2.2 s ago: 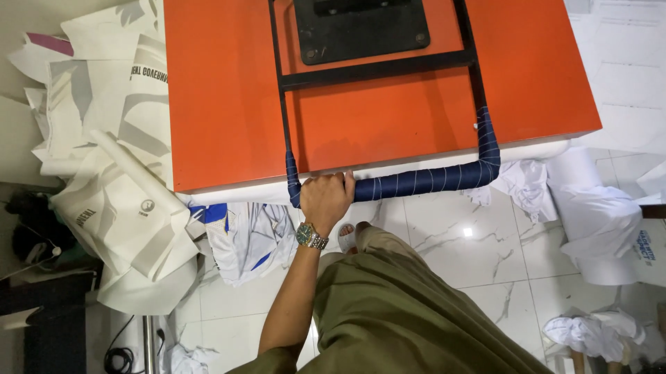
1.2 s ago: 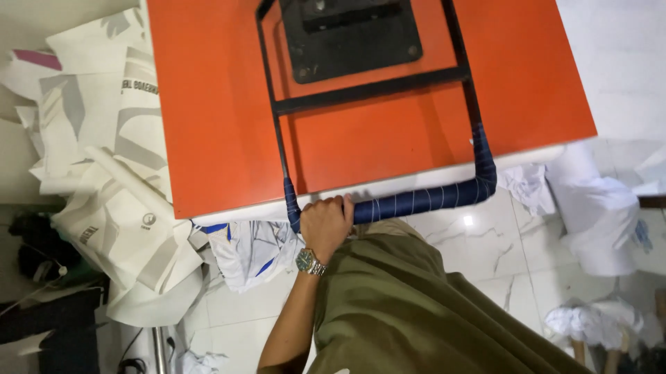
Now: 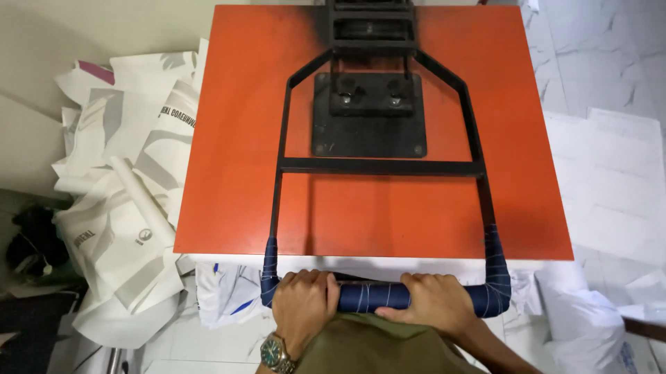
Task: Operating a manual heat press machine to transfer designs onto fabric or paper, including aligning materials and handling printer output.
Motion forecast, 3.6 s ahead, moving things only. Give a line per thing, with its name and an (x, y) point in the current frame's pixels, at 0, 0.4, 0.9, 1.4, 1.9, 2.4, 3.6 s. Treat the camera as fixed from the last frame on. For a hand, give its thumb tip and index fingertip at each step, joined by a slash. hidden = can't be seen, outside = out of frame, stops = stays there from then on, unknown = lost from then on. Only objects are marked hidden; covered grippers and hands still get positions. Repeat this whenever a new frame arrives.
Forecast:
orange heat press lid with blue-wrapped handle: (373, 130) (372, 132) (390, 158) stops
white padded sliding press platen: (375, 265) (375, 265) (374, 251) (373, 250) (383, 287) (385, 293) (385, 293)
transfer paper with SIGHT wing design: hidden hidden hidden (344, 242) (344, 242) (323, 292) (131, 189)
left hand: (336, 282)/(331, 294) (346, 296)/(341, 304) (338, 299)/(331, 274) (331, 369)/(329, 340) outside outside (119, 148)/(109, 134)
right hand: (377, 312)/(409, 287) (390, 314)/(412, 287) (369, 300)/(369, 300) (367, 344)/(362, 343) outside outside outside

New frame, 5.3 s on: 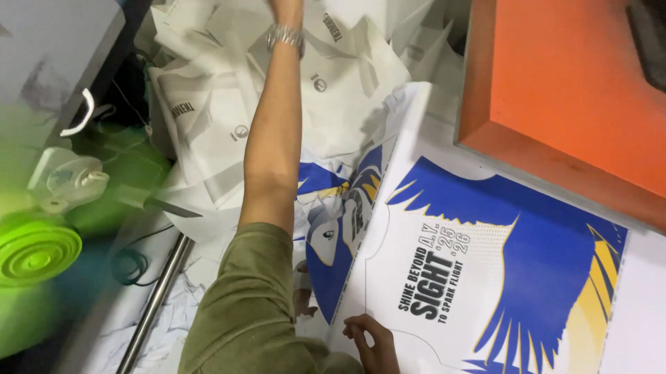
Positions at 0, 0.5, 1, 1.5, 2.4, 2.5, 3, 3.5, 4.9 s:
long white fabric with blue and yellow prints: (489, 265) (482, 261) (464, 256) (351, 217) (339, 216) (340, 218) (327, 213) (339, 217) (530, 284)
right hand: (353, 324)/(344, 325) (387, 297)/(382, 294) (381, 126)/(384, 122) (298, 85)/(292, 69) (351, 120)/(356, 116) (355, 119)/(360, 116) (356, 121)/(358, 116) (353, 120)/(351, 115) outside

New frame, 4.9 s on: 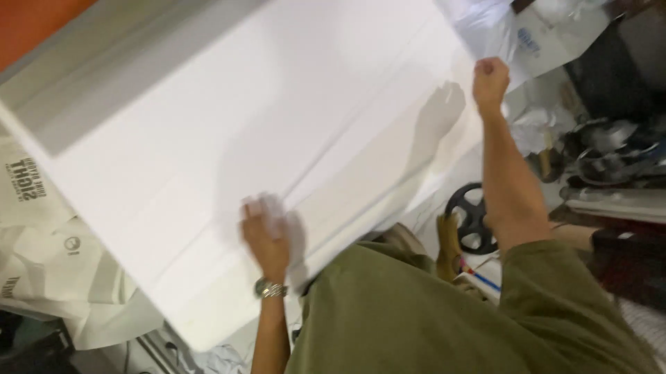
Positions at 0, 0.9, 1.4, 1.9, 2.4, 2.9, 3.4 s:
long white fabric with blue and yellow prints: (250, 114) (296, 93) (294, 102) (313, 114) (257, 151) (224, 169) (224, 169)
left hand: (277, 215)/(258, 202) (335, 172)/(332, 173) (339, 174)/(341, 171) (271, 223)/(269, 217) (220, 262)/(216, 261) (194, 329)/(188, 326) outside
right hand: (479, 60)/(480, 60) (490, 51)/(491, 52) (498, 81)/(498, 82) (348, 182)/(343, 176) (302, 225)/(299, 221) (288, 275)/(289, 269) outside

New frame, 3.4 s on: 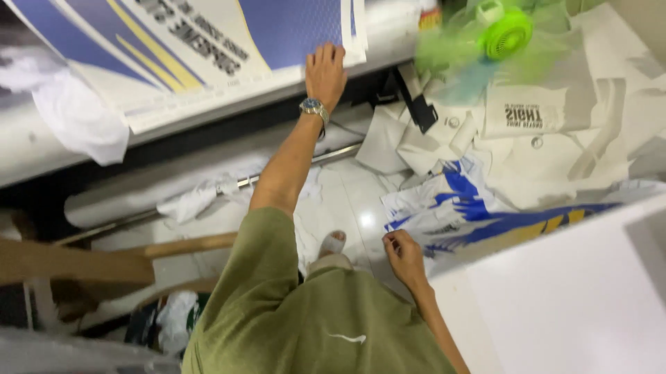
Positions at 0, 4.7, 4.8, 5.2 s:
transfer paper with Supreme Student Government design: (198, 47) outside outside outside
left hand: (344, 70)/(340, 55) outside outside (450, 347)/(495, 352)

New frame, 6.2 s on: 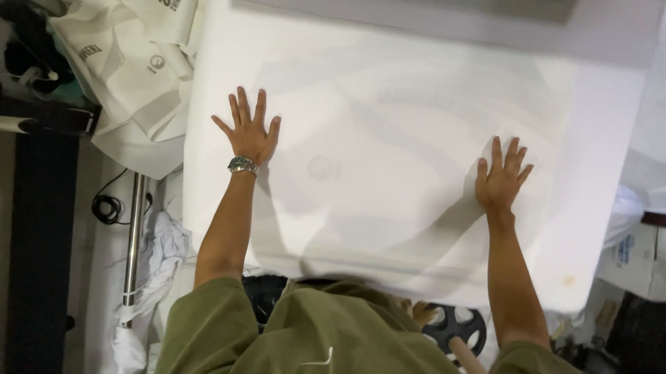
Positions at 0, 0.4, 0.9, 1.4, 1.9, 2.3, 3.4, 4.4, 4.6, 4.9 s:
transfer paper with Supreme Student Government design: (380, 151) (384, 139) (378, 133) (370, 125) (369, 128) (360, 130) (362, 186) (366, 188) (363, 186) (365, 191)
left hand: (279, 114)/(264, 89) (237, 83)/(205, 72) (223, 78)/(209, 75) (223, 71)/(210, 70) (225, 71)/(210, 68) (229, 75)/(214, 74) (272, 200)/(232, 184) (291, 203)/(259, 186) (267, 191)/(227, 182) (266, 190)/(228, 180)
right hand: (486, 157)/(501, 136) (470, 128)/(480, 109) (466, 130)/(477, 107) (464, 131)/(476, 110) (465, 132)/(476, 110) (467, 130)/(481, 118) (465, 234)/(485, 232) (469, 231)/(502, 228) stops

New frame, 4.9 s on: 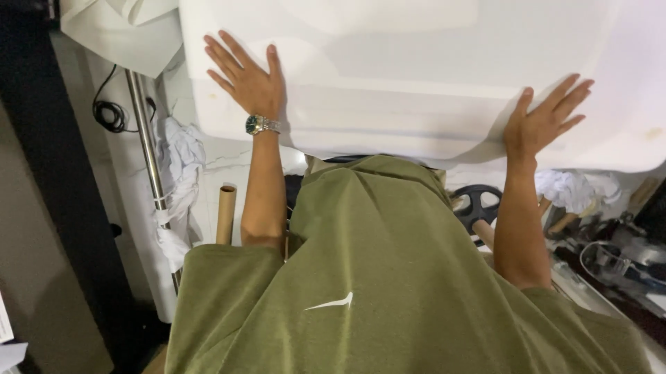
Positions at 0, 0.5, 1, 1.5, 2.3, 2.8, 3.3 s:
white padded sliding press platen: (427, 68) (427, 68) (427, 68) (427, 68) (427, 68) outside outside
transfer paper with Supreme Student Government design: (395, 44) (389, 48) (384, 40) (385, 45) outside stops
left hand: (269, 45)/(218, 32) (269, 46)/(219, 34) (324, 58)/(323, 41) (344, 83)/(351, 65) (213, 50)/(176, 24) (219, 43)/(177, 25) outside
right hand: (532, 87)/(579, 75) (533, 89)/(580, 77) (488, 96)/(486, 91) (549, 101)/(544, 94) (563, 103)/(577, 84) (567, 93)/(578, 78) (557, 104)/(550, 113)

